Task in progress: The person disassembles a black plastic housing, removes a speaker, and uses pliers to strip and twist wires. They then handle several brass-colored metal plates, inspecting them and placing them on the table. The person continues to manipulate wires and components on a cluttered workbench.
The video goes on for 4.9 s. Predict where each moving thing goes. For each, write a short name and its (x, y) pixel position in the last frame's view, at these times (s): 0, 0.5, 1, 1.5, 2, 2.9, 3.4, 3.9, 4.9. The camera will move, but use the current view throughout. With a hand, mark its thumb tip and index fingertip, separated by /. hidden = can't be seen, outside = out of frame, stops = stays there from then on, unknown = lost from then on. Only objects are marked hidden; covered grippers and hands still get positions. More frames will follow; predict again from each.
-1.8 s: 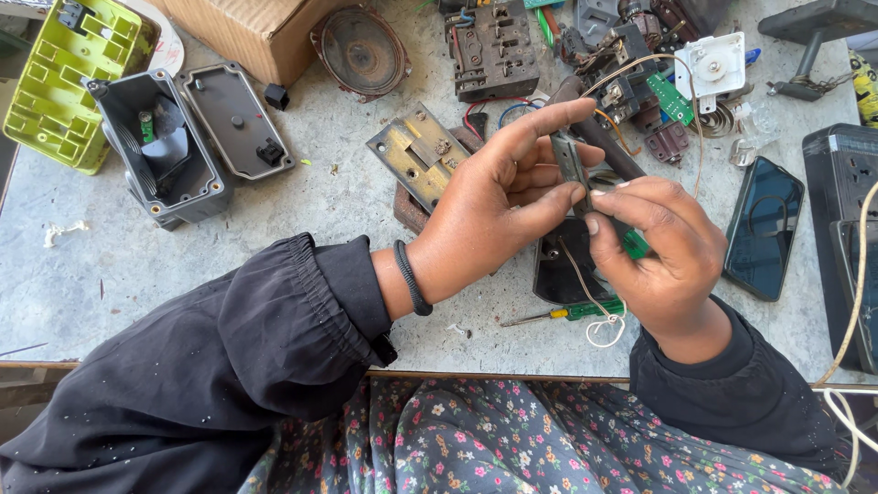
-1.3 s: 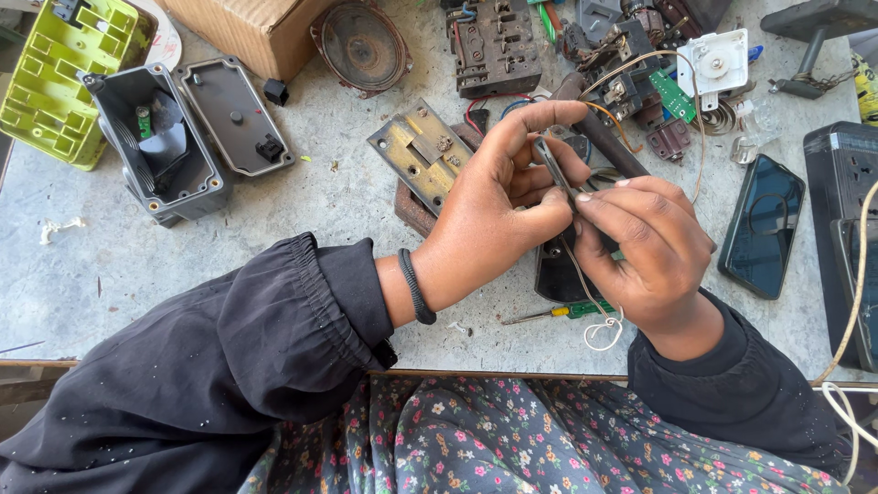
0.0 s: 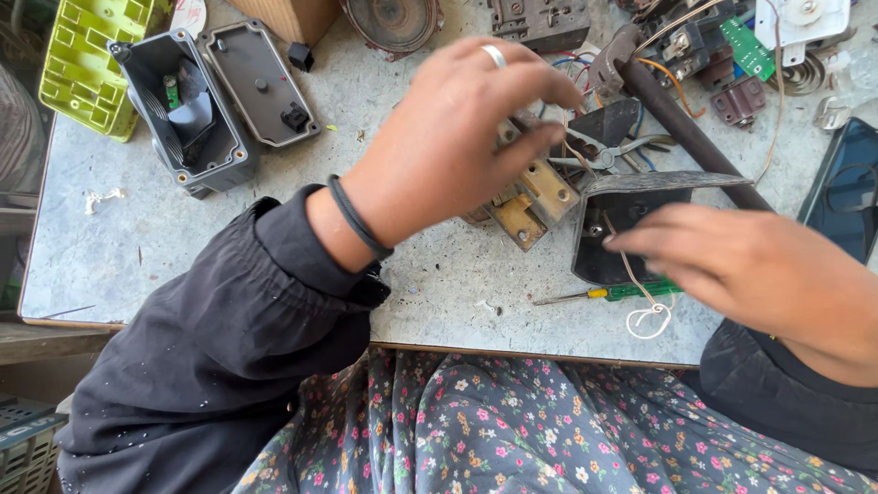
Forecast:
black plastic housing: (634, 226) (655, 205) (636, 226) (623, 230) stops
thin white wire: (646, 313) (723, 192) (658, 185) (651, 195) (644, 186) (639, 193) (644, 183) (633, 207) (646, 185)
left hand: (556, 137)/(566, 103) (590, 206)/(615, 161) (625, 226)/(635, 177) (620, 211)/(641, 184) (604, 205)/(608, 179) (603, 197)/(601, 177) (614, 203)/(605, 185) (617, 189)/(614, 179) (615, 185)/(618, 172)
right hand: (660, 274)/(620, 244) (669, 229)/(662, 210) (619, 230)/(636, 206) (613, 228)/(631, 215) (643, 205)/(642, 178) (646, 198)/(643, 179) (618, 198)/(638, 184) (615, 215)/(634, 203) (648, 197)/(680, 170)

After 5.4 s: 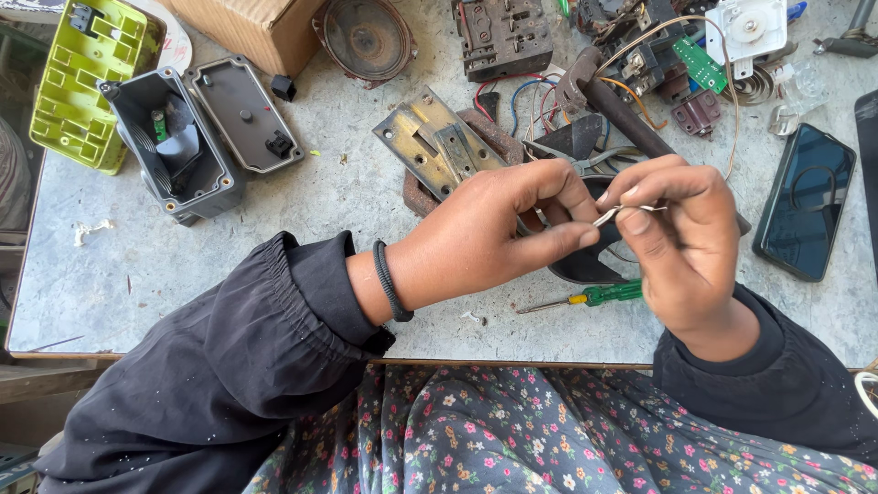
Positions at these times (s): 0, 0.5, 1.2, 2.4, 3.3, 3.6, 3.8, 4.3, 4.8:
black plastic housing: (590, 244) (591, 235) (602, 240) (679, 168) (700, 152) stops
thin white wire: (615, 213) (576, 160) (557, 149) (639, 246) (587, 263) stops
large brass hinge: hidden hidden hidden hidden outside outside outside (576, 194) (536, 152)
left hand: (585, 242)/(576, 223) (560, 173)/(542, 144) (498, 84)/(521, 61) (567, 205)/(603, 183) (559, 276)/(590, 263) (581, 303)/(613, 282) (586, 268)/(617, 245) (569, 192)/(593, 176) (538, 187)/(529, 124)
right hand: (623, 211)/(641, 188) (600, 218)/(611, 197) (611, 223)/(615, 162) (734, 158)/(717, 152) (798, 79)/outside (775, 57)/outside (798, 40)/outside (593, 200)/(578, 206) (532, 259)/(574, 156)

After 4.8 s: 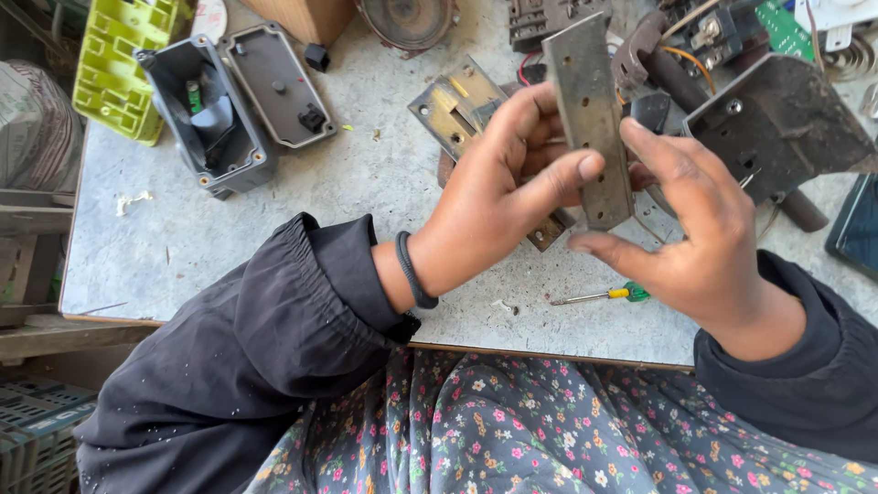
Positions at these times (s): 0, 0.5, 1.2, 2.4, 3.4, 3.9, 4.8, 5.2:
large brass hinge: (590, 123) (591, 134) (578, 139) (585, 132) (581, 126) (593, 113) (604, 101) (617, 119)
left hand: (589, 163)/(584, 91) (601, 183)/(599, 88) (588, 174)/(588, 105) (588, 158)/(584, 81) (585, 167)/(583, 89) (564, 159)/(572, 114) (564, 139)/(582, 91) (521, 54)/(578, 81)
right hand: (576, 241)/(634, 128) (623, 219)/(650, 134) (635, 220)/(633, 152) (650, 217)/(647, 150) (660, 184)/(640, 152) (702, 155)/(655, 129) (662, 190)/(624, 185) (687, 175)/(652, 163)

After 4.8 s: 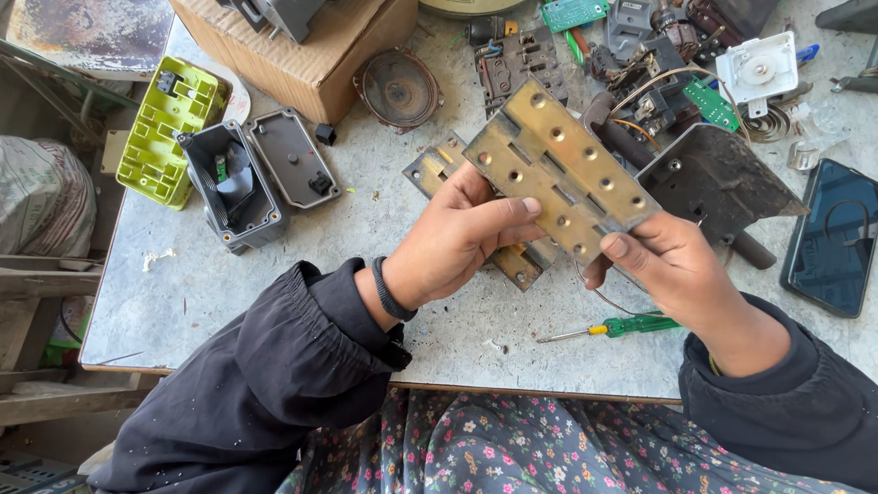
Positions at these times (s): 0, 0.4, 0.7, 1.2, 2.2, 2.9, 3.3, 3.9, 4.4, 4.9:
small grey metal hinge: hidden hidden hidden hidden (454, 232) (492, 221) (492, 221) (492, 221) (541, 200) (567, 203)
large brass hinge: (560, 172) (569, 186) (551, 198) (547, 208) (445, 139) (468, 189) (456, 186) (450, 182) (485, 198) (489, 208)
left hand: (526, 203)/(539, 165) (484, 141)/(535, 158) (482, 138)/(525, 158) (487, 137)/(521, 162) (369, 88)/(396, 87) (444, 113)/(460, 96) (430, 106)/(445, 100) (421, 104)/(438, 97) (451, 123)/(454, 114) (474, 150)/(471, 119)
right hand: (617, 242)/(588, 239) (636, 228)/(608, 220) (602, 274)/(594, 226) (581, 282)/(591, 230) (497, 321)/(482, 255) (553, 250)/(549, 202) (543, 265)/(537, 201) (541, 282)/(528, 227) (567, 245)/(571, 211) (596, 216)/(593, 204)

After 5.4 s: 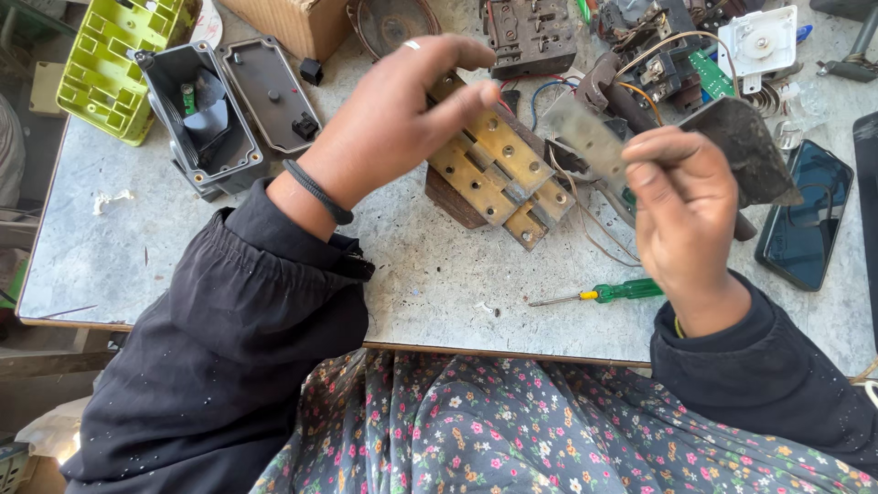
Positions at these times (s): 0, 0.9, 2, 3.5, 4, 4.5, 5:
small grey metal hinge: (590, 148) (519, 191) stops
black plastic housing: (734, 151) (734, 151) (722, 111) hidden hidden hidden hidden
large brass hinge: (483, 158) (502, 154) stops
rusty hammer: (631, 110) (631, 110) (631, 110) hidden (750, 152) (733, 152) (807, 192)
left hand: (493, 97)/(484, 54) (517, 254)/(556, 144) (552, 194)/(574, 89) unknown
right hand: (635, 168)/(637, 161) (703, 188)/(747, 186) (737, 103)/(730, 80) (652, 185)/(645, 163) (736, 156)/(737, 150) (690, 193)/(704, 163) (631, 296)/(605, 276)

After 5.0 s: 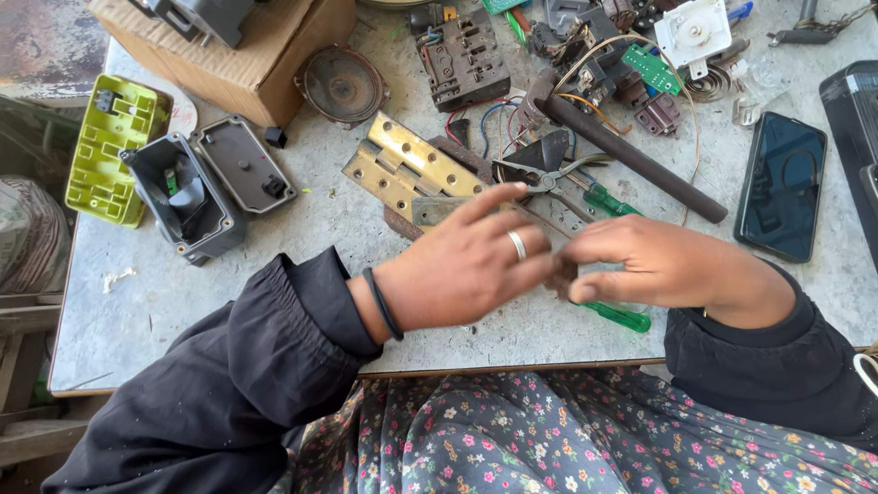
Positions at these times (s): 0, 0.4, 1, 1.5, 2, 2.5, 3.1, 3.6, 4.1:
thin white wire: (560, 254) (603, 190) (695, 234) (651, 123) (622, 125) (560, 117) (647, 33) (696, 32) (658, 94)
green-handled screwdriver: (601, 307) (580, 289) stops
rusty hammer: (624, 151) (624, 151) (624, 151) (624, 151) (624, 151) (622, 154) (734, 65) (750, 55) (677, 129)
long beige wire: (638, 38) (638, 38) (638, 38) (638, 38) (638, 38) (638, 38) (609, 49) (608, 67) (564, 34)
left hand: (524, 278)/(545, 262) (541, 238)/(554, 185) (546, 227)/(582, 163) (587, 174)/(609, 150) (561, 168)/(561, 144) (530, 131)/(508, 116) (530, 143)/(540, 116) (518, 25)/outside (479, 9)/outside
right hand: (580, 294)/(563, 277) (684, 220)/(625, 250) (804, 328)/(710, 317) (663, 172)/(673, 102) (634, 152)/(624, 146) (580, 161)/(589, 129) (667, 88)/(708, 58) (685, 77)/(725, 58) (629, 141)/(641, 106)

